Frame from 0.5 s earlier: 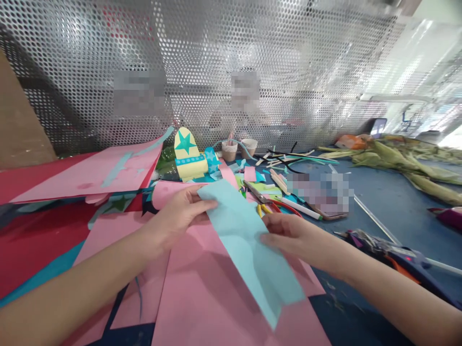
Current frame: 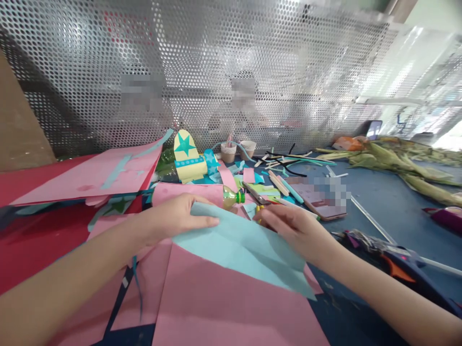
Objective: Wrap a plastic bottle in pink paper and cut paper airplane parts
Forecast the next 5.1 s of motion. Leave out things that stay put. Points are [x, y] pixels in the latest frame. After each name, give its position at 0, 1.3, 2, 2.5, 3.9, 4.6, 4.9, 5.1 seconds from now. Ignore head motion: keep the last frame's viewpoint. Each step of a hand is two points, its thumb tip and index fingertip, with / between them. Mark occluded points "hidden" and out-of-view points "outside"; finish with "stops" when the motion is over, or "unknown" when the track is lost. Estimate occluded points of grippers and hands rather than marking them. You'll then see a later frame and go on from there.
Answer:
light blue paper sheet: [242, 245] [192, 152] [260, 247] [262, 267] [249, 239] [249, 233] stops
scissors with red and yellow handles: [263, 203] hidden [286, 211] [288, 203] [273, 233] stops
left hand: [225, 219]/[224, 218] [164, 153]/[169, 161] [261, 243]/[262, 239] [236, 219]/[247, 224] [253, 236]/[250, 232] [251, 231]/[247, 217] [254, 233]/[247, 219] [255, 233]/[248, 220]

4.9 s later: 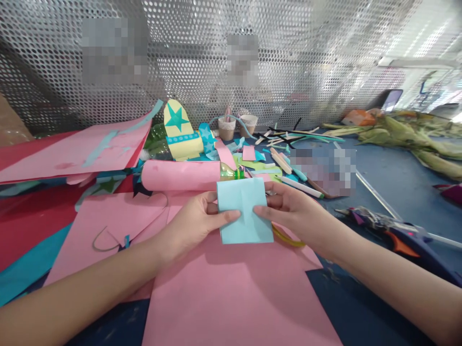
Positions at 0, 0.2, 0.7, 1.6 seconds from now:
light blue paper sheet: [245, 210] [245, 211] [245, 211] [250, 270]
left hand: [251, 211]/[244, 197] [252, 212]/[244, 198] [252, 210]/[247, 200] [250, 221]/[247, 241]
right hand: [250, 208]/[249, 193] [251, 209]/[248, 192] [251, 209]/[248, 189] [243, 220]/[253, 229]

